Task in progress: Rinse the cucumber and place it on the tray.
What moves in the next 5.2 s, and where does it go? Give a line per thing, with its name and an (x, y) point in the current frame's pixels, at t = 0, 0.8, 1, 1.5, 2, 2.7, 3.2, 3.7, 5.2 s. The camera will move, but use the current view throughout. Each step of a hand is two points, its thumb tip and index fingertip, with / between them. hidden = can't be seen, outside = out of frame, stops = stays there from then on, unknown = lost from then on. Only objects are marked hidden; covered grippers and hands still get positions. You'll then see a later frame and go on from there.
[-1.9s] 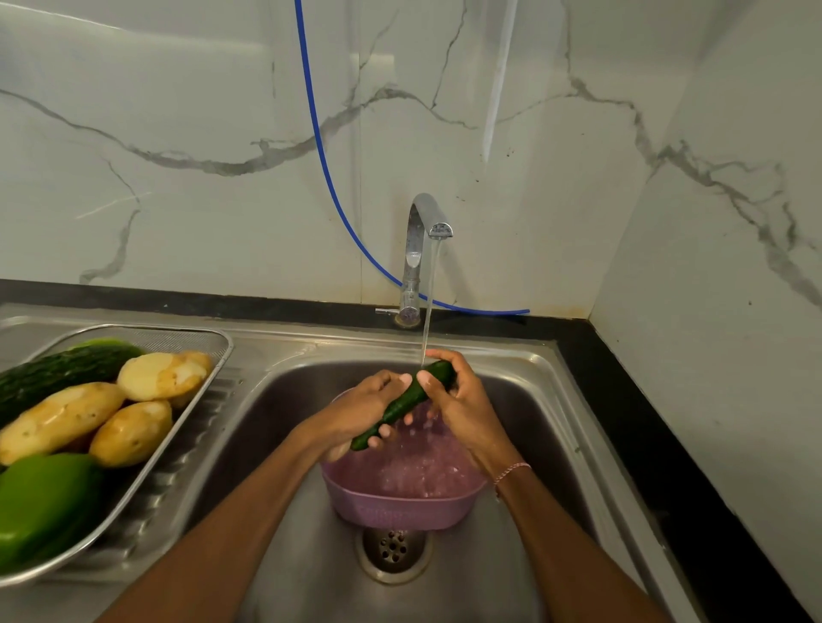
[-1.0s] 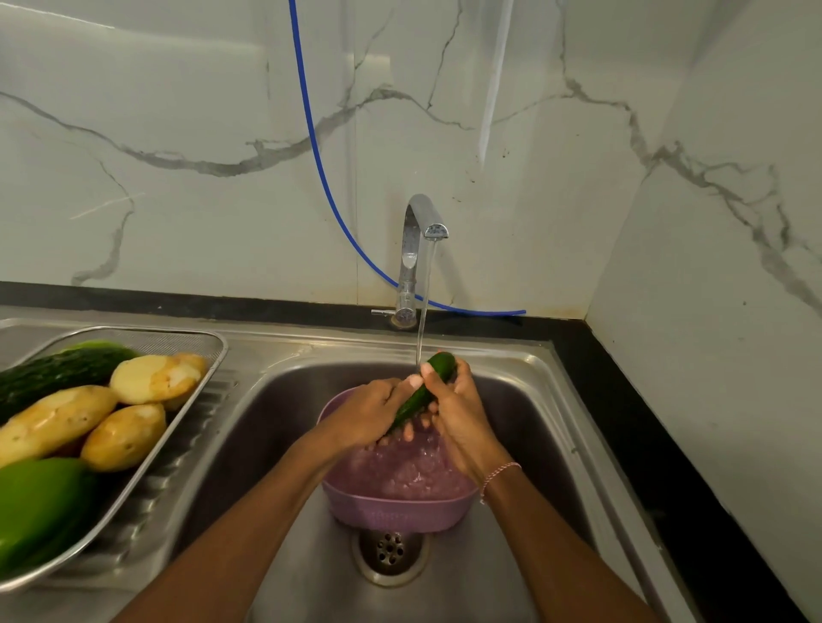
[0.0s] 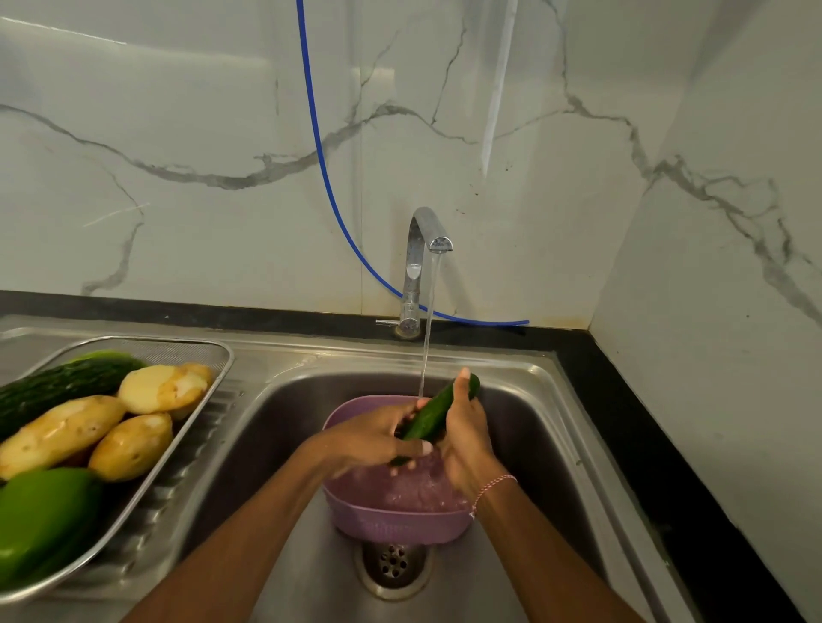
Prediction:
smooth dark green cucumber: (430, 416) (419, 386) (415, 394) (390, 390) (420, 418) (403, 431) (388, 418) (399, 425) (378, 418)
left hand: (429, 449)/(443, 412) (395, 366)/(412, 414) (399, 379)/(410, 429) (373, 363)/(356, 363) (428, 404)/(412, 397) (410, 449)/(415, 416) (414, 428)/(412, 412) (409, 448)/(416, 407) (388, 426)/(382, 400)
right hand: (456, 371)/(441, 389) (397, 399)/(428, 364) (398, 397)/(419, 365) (393, 404)/(400, 394) (431, 385)/(427, 377) (444, 381)/(423, 389) (397, 403)/(387, 390) (437, 395)/(432, 416) (416, 418)/(413, 405)

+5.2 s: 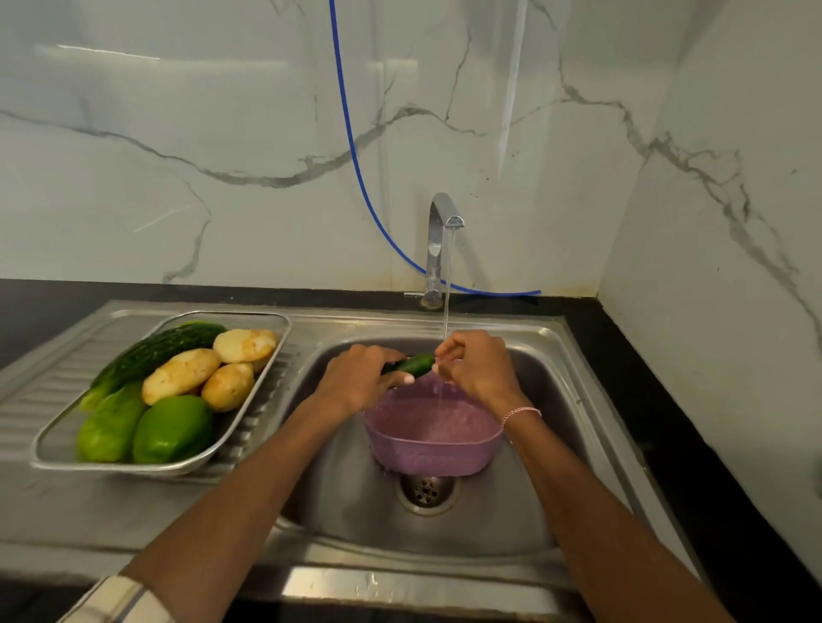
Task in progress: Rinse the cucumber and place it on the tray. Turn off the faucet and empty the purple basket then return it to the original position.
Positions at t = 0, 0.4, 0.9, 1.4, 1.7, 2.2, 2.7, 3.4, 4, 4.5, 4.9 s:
smooth dark green cucumber: (408, 367) (399, 357) (385, 288) (349, 291) (230, 318) (204, 355) (239, 379) (231, 382) (225, 393) stops
left hand: (417, 373)/(411, 355) (408, 357)/(400, 324) (360, 325)/(362, 294) (295, 339)/(293, 306) (159, 372)/(143, 320) (127, 420)/(151, 387) (196, 440)/(202, 402) (195, 402)/(209, 385) (388, 357)/(399, 350) (396, 358)/(395, 375) (397, 356)/(395, 371)
right hand: (439, 367)/(437, 357) (399, 336)/(398, 314) (379, 272)/(375, 230) (368, 268)/(369, 236) (277, 314)/(270, 283) (214, 327)/(216, 309) (194, 348)/(211, 327) (254, 337)/(240, 333) (474, 342)/(465, 341) (417, 303)/(433, 283) (418, 289)/(436, 290)

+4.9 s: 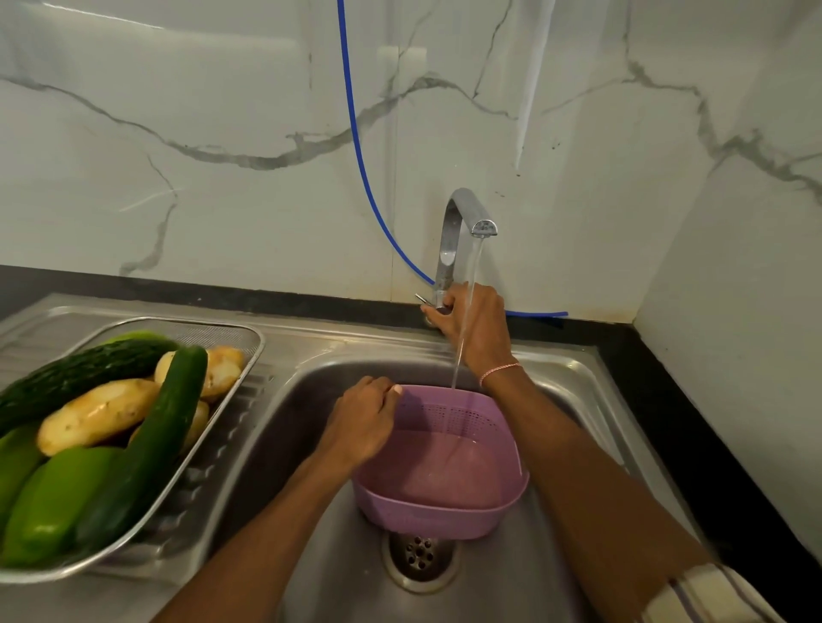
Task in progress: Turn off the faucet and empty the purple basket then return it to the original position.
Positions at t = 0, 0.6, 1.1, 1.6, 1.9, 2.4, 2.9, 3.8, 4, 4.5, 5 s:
purple plastic basket: (439, 462) (439, 462) (433, 468) (425, 479) (437, 460) (438, 462) (452, 435) (464, 394) (465, 372) (496, 398) (633, 326)
left hand: (395, 386)/(391, 403) (393, 384)/(394, 389) (350, 427)/(346, 428) (338, 437)/(337, 444) (352, 411)/(346, 419) (351, 426)/(348, 430) (353, 462)/(351, 444) (360, 428)/(360, 418) (366, 405)/(360, 403) (386, 332)/(386, 338) (582, 294)/(574, 300)
right hand: (425, 305)/(446, 306) (451, 327)/(452, 313) (522, 454)/(521, 457) (516, 481)/(517, 475) (526, 459)/(525, 456) (529, 473)/(528, 465) (550, 494)/(558, 466) (543, 425)/(568, 436) (548, 422)/(570, 422) (609, 403)/(613, 396) (707, 342)/(750, 338)

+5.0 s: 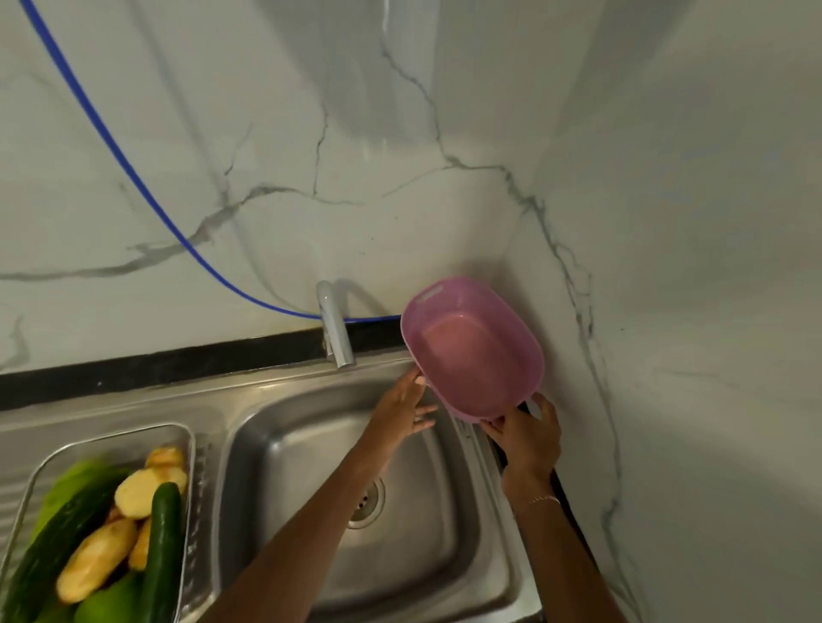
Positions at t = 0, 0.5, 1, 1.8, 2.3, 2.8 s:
left hand: (426, 376)/(426, 361) (443, 351)/(444, 342) (362, 402)/(365, 389) outside outside outside
right hand: (498, 396)/(523, 384) (487, 383)/(504, 382) (409, 428)/(406, 423) (193, 518)/(183, 513) (183, 526)/(176, 518) (183, 524)/(172, 515)

